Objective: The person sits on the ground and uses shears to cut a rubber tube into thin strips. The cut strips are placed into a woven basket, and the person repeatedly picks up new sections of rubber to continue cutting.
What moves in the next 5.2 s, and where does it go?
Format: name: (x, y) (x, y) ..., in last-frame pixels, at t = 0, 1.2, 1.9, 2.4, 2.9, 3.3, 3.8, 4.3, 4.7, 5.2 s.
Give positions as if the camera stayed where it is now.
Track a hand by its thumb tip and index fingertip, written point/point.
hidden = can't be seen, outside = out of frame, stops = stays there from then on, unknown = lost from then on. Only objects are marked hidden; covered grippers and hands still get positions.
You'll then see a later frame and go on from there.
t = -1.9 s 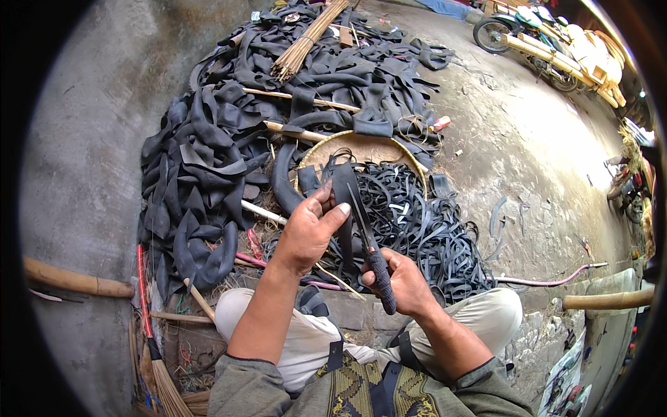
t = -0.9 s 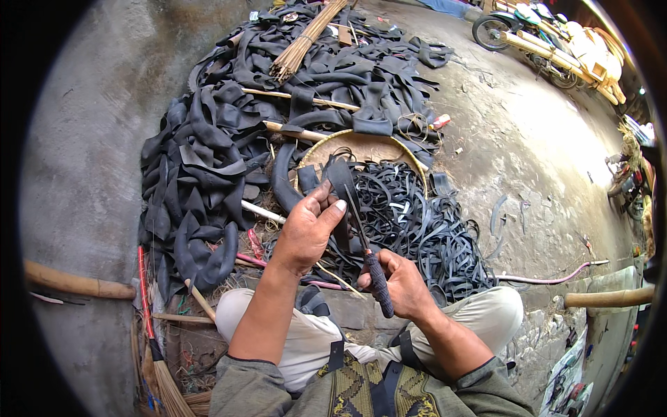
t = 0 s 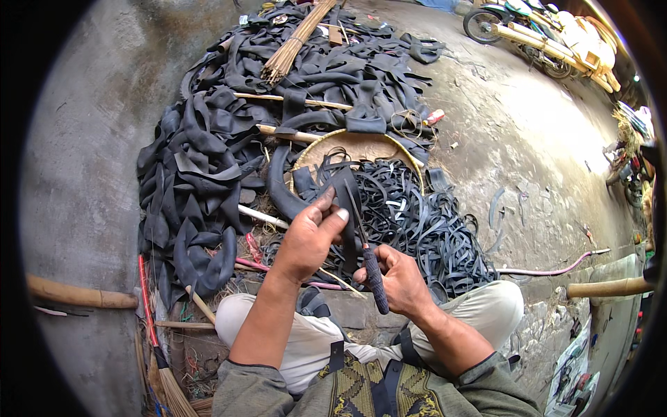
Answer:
narrow black rubber strip: (343, 194) (345, 194) (342, 194) (341, 193) (338, 194) (327, 193) (332, 196) (331, 198) (334, 192) (325, 190)
left hand: (345, 213)/(346, 192) (348, 220)/(341, 190) (343, 216)/(339, 190) (344, 224)/(338, 192) (342, 224)/(333, 192) (325, 207)/(322, 181) (331, 212)/(333, 188) (330, 213)/(335, 193) (338, 218)/(343, 206) (331, 216)/(334, 190)
right hand: (351, 274)/(366, 270) (349, 272)/(367, 263) (347, 276)/(371, 262) (346, 274)/(373, 258) (342, 279)/(373, 254) (341, 285)/(368, 260) (343, 280)/(374, 263) (342, 282)/(379, 261) (342, 283)/(380, 257) (340, 280)/(376, 248)

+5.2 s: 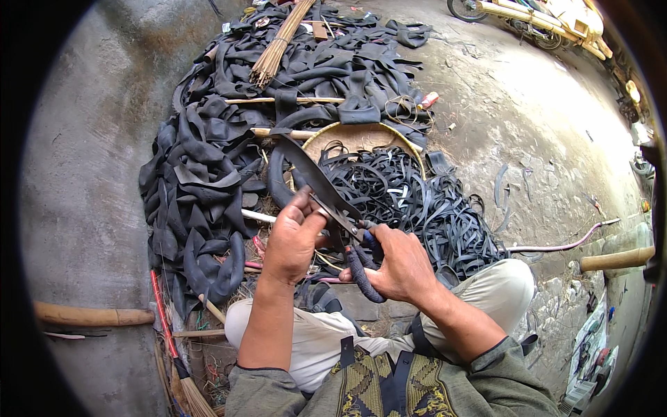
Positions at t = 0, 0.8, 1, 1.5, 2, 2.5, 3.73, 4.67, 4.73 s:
shears with wrapped handles: (355, 232) (360, 227) (357, 235) (359, 230) (363, 224) (394, 202) (404, 203) (409, 199) (411, 195)
narrow black rubber strip: (318, 186) (331, 188) (323, 189) (335, 195) (345, 201) (345, 209) (336, 191) (353, 219) (354, 217)
left hand: (326, 211)/(327, 184) (339, 215)/(343, 193) (324, 204)/(329, 182) (335, 206)/(340, 185) (345, 211)/(353, 198) (336, 199)/(341, 186) (346, 195)/(347, 193) (340, 208)/(360, 186) (345, 219)/(360, 186)
right hand: (341, 274)/(376, 237) (346, 272)/(384, 244) (345, 275)/(380, 252) (345, 267)/(380, 248) (350, 261)/(381, 246) (365, 237)/(379, 222) (386, 236)/(382, 229) (384, 239)/(387, 227) (389, 235)/(389, 224)

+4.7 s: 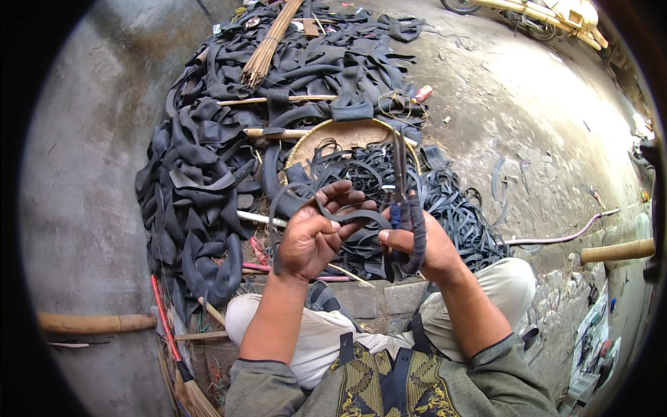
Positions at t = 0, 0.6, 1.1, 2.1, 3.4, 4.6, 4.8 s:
shears with wrapped handles: (402, 193) (412, 187) (375, 216) (374, 226) (394, 207) (371, 226) (371, 227)
narrow black rubber strip: (344, 218) (341, 205) (325, 197) (338, 212) (353, 208) (325, 190) (325, 190)
left hand: (335, 220)/(349, 186) (344, 206)/(348, 196) (332, 201)/(336, 192) (340, 209)/(338, 206) (350, 208)/(353, 188) (343, 212)/(324, 162) (341, 215)/(324, 164)
right hand: (380, 234)/(381, 224) (390, 225)/(391, 218) (367, 265)/(394, 225) (360, 272)/(395, 235) (372, 235)/(384, 217) (360, 276)/(392, 230) (360, 275)/(393, 234)

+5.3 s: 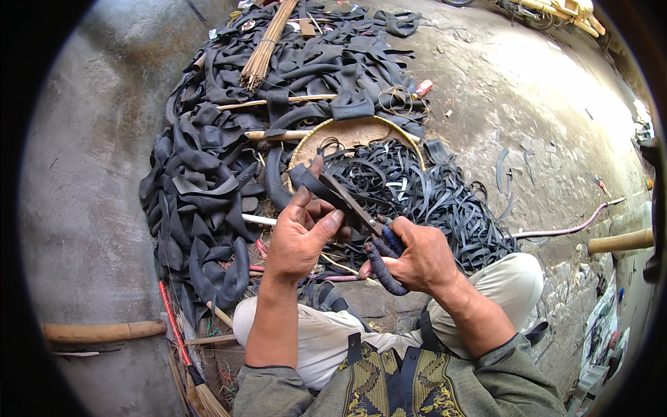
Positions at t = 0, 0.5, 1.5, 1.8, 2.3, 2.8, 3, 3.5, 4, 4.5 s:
shears with wrapped handles: (374, 228) (390, 211) (480, 169) (531, 162) (512, 175) (501, 176) (495, 175) (466, 167) (396, 198) (387, 193)
narrow black rubber strip: (325, 194) (335, 206) (332, 186) hidden hidden hidden hidden hidden hidden hidden
wide black rubber piece: hidden hidden (394, 263) (394, 263) (394, 263) (404, 255) (397, 243) (349, 188) (342, 210) (346, 234)
left hand: (339, 214)/(319, 167) (330, 211)/(329, 168) (266, 175)/(257, 155) (331, 188)/(324, 198) (404, 269)/(396, 271) (405, 258)/(404, 260) (393, 245)/(396, 248) (326, 178)/(336, 178) (305, 203)/(340, 185) (309, 223)/(343, 207)
right hand: (361, 271)/(393, 238) (366, 246)/(371, 227) (450, 182)/(454, 183) (515, 170)/(499, 173) (482, 191)/(491, 186) (473, 193)/(483, 189) (465, 192)/(478, 189) (438, 195)/(453, 181) (374, 221)/(393, 189) (362, 208)/(377, 193)

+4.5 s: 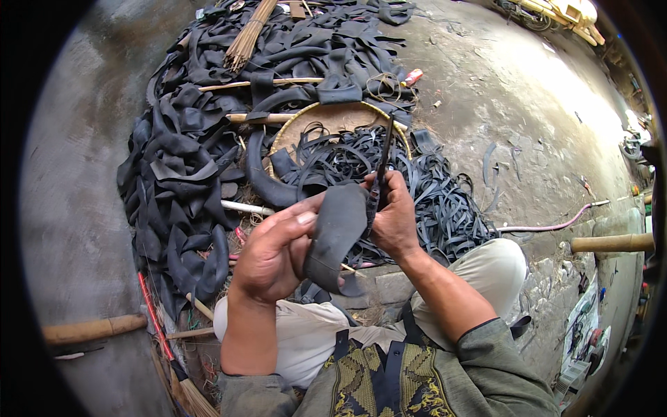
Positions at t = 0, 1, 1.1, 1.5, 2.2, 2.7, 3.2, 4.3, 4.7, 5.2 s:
shears with wrapped handles: (378, 182) (387, 184) (388, 179) (373, 183) (359, 194) (369, 186) (366, 187) (364, 187) (347, 199) (359, 218)
wide black rubber piece: (338, 227) (360, 214) (364, 209) (357, 211) (334, 200) (347, 200) (338, 191) (333, 186) (301, 177) (280, 171)
left hand: (297, 215)/(334, 197) (362, 223)/(357, 211) (360, 225)/(359, 212) (332, 200)/(338, 186) (322, 198)/(318, 173) (344, 210)/(338, 180) (338, 206)/(329, 176) (330, 194)/(328, 176) (293, 176)/(294, 173) (297, 175)/(291, 166)
right hand: (352, 198)/(368, 182) (370, 196)/(382, 175) (373, 188)/(382, 178) (360, 194)/(365, 184) (349, 220)/(359, 196) (355, 216)/(365, 195) (357, 216)/(369, 197) (353, 217)/(369, 199) (346, 231)/(361, 216) (353, 258)/(364, 239)

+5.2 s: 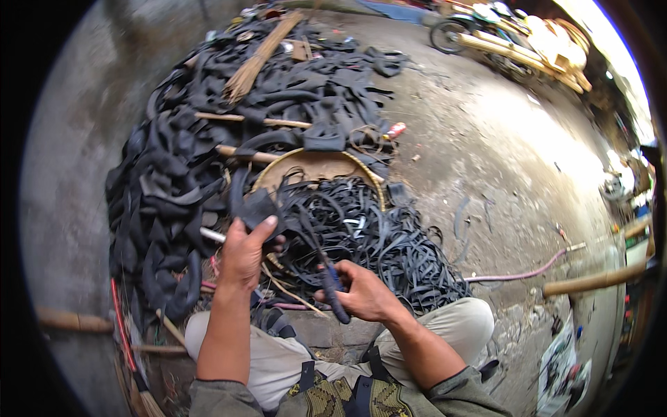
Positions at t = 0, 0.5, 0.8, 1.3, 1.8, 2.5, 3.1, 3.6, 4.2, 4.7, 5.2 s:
wide black rubber piece: (257, 212) (265, 214) (275, 218) (276, 222) (280, 226) (292, 229) (297, 234) (290, 227) (291, 226) (289, 226) (285, 226)
left hand: (273, 217)/(268, 207) (283, 228)/(278, 216) (292, 236)/(285, 221) (296, 240)/(289, 223) (289, 235)/(291, 219) (302, 240)/(299, 214) (307, 241)/(305, 218) (301, 236)/(297, 211) (302, 239)/(297, 211) (300, 238)/(298, 211) (296, 235)/(295, 211)
right hand: (315, 296)/(328, 282) (317, 297)/(322, 289) (319, 300)/(325, 291) (320, 300)/(326, 296) (316, 301)/(324, 297) (313, 291)/(324, 288) (315, 287)/(328, 283) (313, 292)/(325, 286) (313, 291)/(327, 285) (313, 294)/(329, 287) (312, 295)/(327, 292)

